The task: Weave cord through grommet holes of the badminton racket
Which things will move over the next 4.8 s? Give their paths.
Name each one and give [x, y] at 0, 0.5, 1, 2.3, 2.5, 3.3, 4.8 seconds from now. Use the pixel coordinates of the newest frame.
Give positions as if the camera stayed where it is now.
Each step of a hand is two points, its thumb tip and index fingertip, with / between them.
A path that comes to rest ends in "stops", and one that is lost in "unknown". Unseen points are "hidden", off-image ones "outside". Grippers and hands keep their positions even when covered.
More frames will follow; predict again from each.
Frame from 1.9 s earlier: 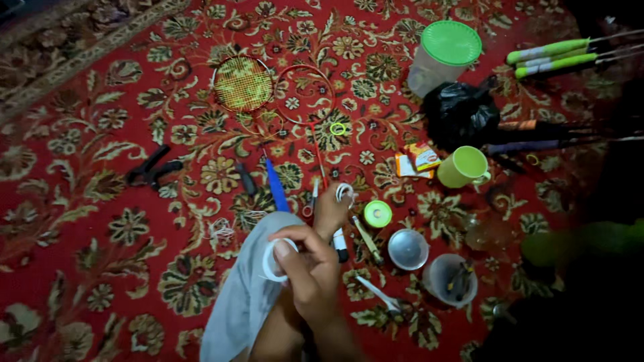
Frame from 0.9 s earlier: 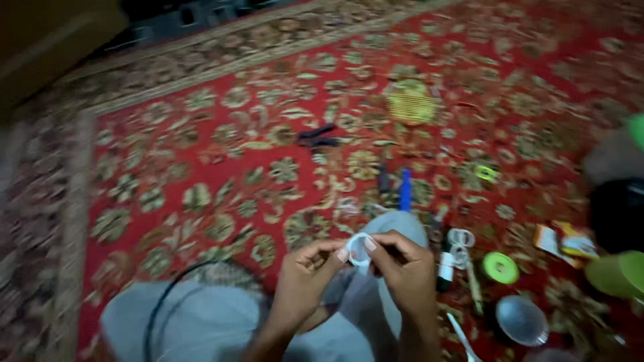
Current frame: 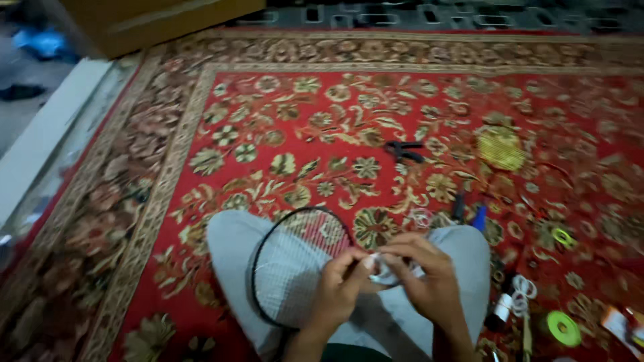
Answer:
coil of white racket string: [381, 268] [377, 260] [368, 267] [366, 267] [369, 273] [365, 249] [365, 245]
left hand: [370, 260]/[374, 269] [363, 246]/[373, 250] [355, 262]/[358, 270] [353, 256]/[364, 272] [363, 262]/[374, 277] [355, 256]/[364, 245] [364, 264]/[376, 259]
right hand: [385, 254]/[378, 252] [386, 255]/[381, 251] [389, 239]/[388, 233] [383, 260]/[377, 266] [381, 261]/[373, 258] [368, 262]/[370, 254] [376, 258]/[369, 250]

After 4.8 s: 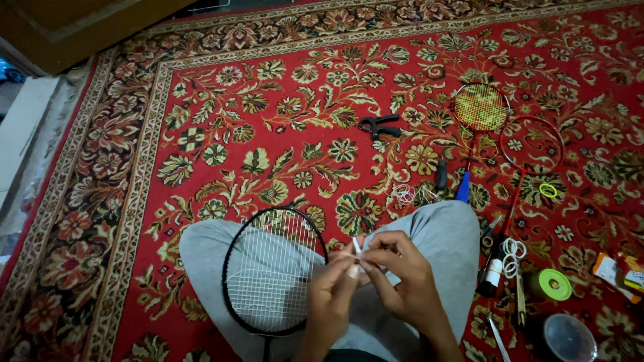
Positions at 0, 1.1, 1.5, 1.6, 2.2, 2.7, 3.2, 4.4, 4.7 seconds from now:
coil of white racket string: [357, 248] [335, 255] [350, 244] [353, 244] [363, 247] [359, 274] [362, 266] [359, 257] [360, 269]
left hand: [356, 268]/[370, 262] [321, 253]/[327, 256] [322, 256]/[347, 241] [328, 258]/[350, 242] [367, 279]/[368, 251] [345, 258]/[365, 253] [354, 264]/[358, 269] [351, 259]/[355, 270] [364, 268]/[365, 275]
right hand: [367, 263]/[360, 255] [359, 270]/[356, 275] [362, 270]/[367, 254] [363, 265]/[362, 256] [374, 255]/[375, 254] [390, 250]/[384, 255] [369, 267]/[367, 267] [360, 268]/[361, 255] [393, 240]/[382, 249]

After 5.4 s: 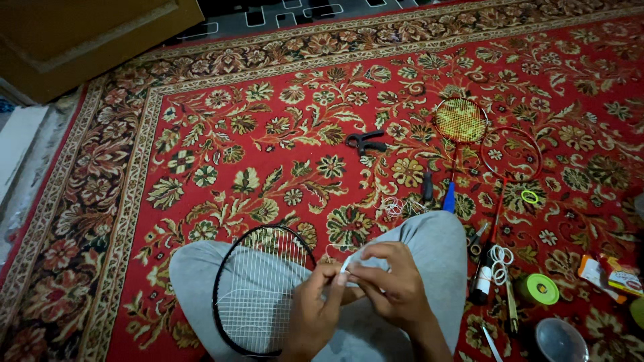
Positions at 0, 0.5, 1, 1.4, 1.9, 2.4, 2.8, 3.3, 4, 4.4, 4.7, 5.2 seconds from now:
coil of white racket string: [347, 266] [336, 290] [343, 279] [324, 270] [342, 292] [338, 270] [333, 259] [309, 267] [236, 257] [203, 268] [296, 263] [299, 276]
left hand: [341, 275]/[347, 274] [321, 278]/[332, 283] [337, 278]/[347, 281] [307, 268]/[318, 268] [334, 279]/[340, 289] [321, 267]/[335, 274] [333, 274]/[334, 268] [315, 280]/[315, 272] [248, 274]/[244, 263] [185, 277]/[195, 275] [284, 265]/[297, 269] [287, 266]/[299, 272]
right hand: [356, 274]/[349, 266] [376, 251]/[372, 253] [354, 278]/[355, 285] [373, 249]/[374, 239] [411, 244]/[404, 258] [346, 283]/[349, 271] [353, 283]/[353, 287] [398, 258]/[395, 263] [435, 185]/[433, 182] [415, 186]/[415, 184] [381, 203]/[381, 176] [338, 251]/[334, 261]

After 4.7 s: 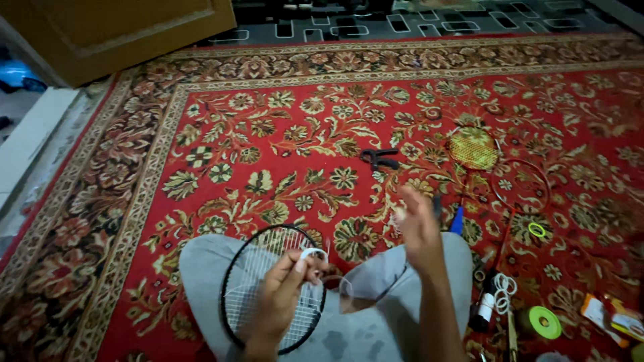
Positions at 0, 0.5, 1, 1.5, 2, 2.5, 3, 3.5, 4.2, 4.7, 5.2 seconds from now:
coil of white racket string: [313, 260] [315, 272] [281, 271] [207, 255] [298, 255] [293, 262] [222, 247] [311, 254] [240, 249] [183, 262] [311, 277]
left hand: [301, 260]/[313, 266] [304, 262]/[313, 270] [295, 284]/[294, 280] [225, 262]/[217, 257] [308, 265]/[305, 261] [301, 274]/[301, 279] [237, 253]/[240, 245] [314, 270]/[319, 264] [244, 267]/[249, 255] [158, 274]/[170, 258] [306, 282]/[313, 283]
right hand: [402, 212]/[403, 187] [356, 253]/[351, 262] [396, 202]/[391, 206] [407, 192]/[404, 191] [365, 227]/[357, 212] [373, 229]/[366, 227] [408, 204]/[404, 201] [356, 237]/[346, 208] [403, 212]/[396, 207] [411, 207]/[404, 205] [322, 298]/[305, 260]

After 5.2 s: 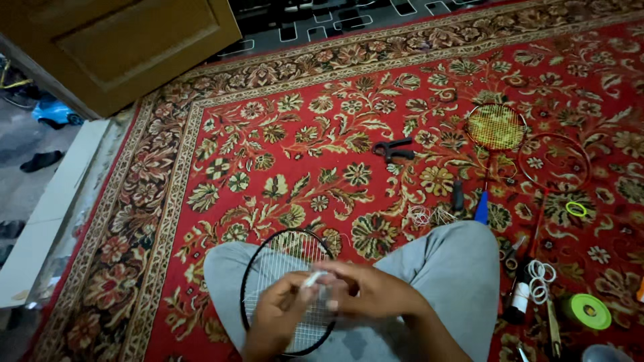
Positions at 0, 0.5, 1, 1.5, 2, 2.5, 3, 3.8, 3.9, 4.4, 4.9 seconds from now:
coil of white racket string: [316, 283] [204, 269] [298, 251] [235, 260] [229, 271] [315, 277] [317, 252] [337, 290] [337, 292] [338, 285] [342, 280]
left hand: [312, 288]/[320, 288] [206, 275]/[216, 269] [302, 264]/[307, 254] [220, 274]/[224, 268] [233, 268]/[230, 264] [323, 272]/[317, 278] [241, 280]/[251, 284] [335, 301]/[336, 290] [328, 301]/[329, 291] [308, 298]/[312, 293] [258, 300]/[255, 279]
right hand: [327, 303]/[310, 266] [405, 210]/[399, 206] [351, 270]/[342, 274] [382, 248]/[376, 247] [434, 194]/[434, 193] [365, 245]/[352, 207] [398, 220]/[390, 217] [345, 293]/[334, 296] [346, 292]/[341, 300] [350, 291]/[349, 299] [350, 291]/[349, 296]

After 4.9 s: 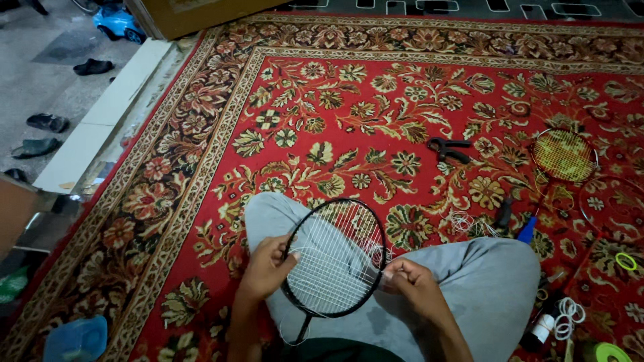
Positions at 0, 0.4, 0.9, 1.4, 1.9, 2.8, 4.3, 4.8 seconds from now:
black badminton racket with white strings: [334, 257] [338, 259] [330, 254] [337, 253] [338, 256] [338, 255] [343, 244] [345, 247]
left hand: [296, 253]/[294, 234] [301, 248]/[304, 250] [291, 239]/[299, 240] [298, 236]/[302, 234] [302, 243]/[306, 243] [305, 245]/[308, 242] [301, 233]/[309, 232] [301, 228]/[308, 226]
right hand: [386, 272]/[384, 276] [388, 269]/[386, 275] [391, 274]/[391, 278] [390, 274]/[390, 279] [391, 274]/[390, 280] [393, 273]/[389, 277] [399, 266]/[397, 269] [403, 275]/[399, 279]

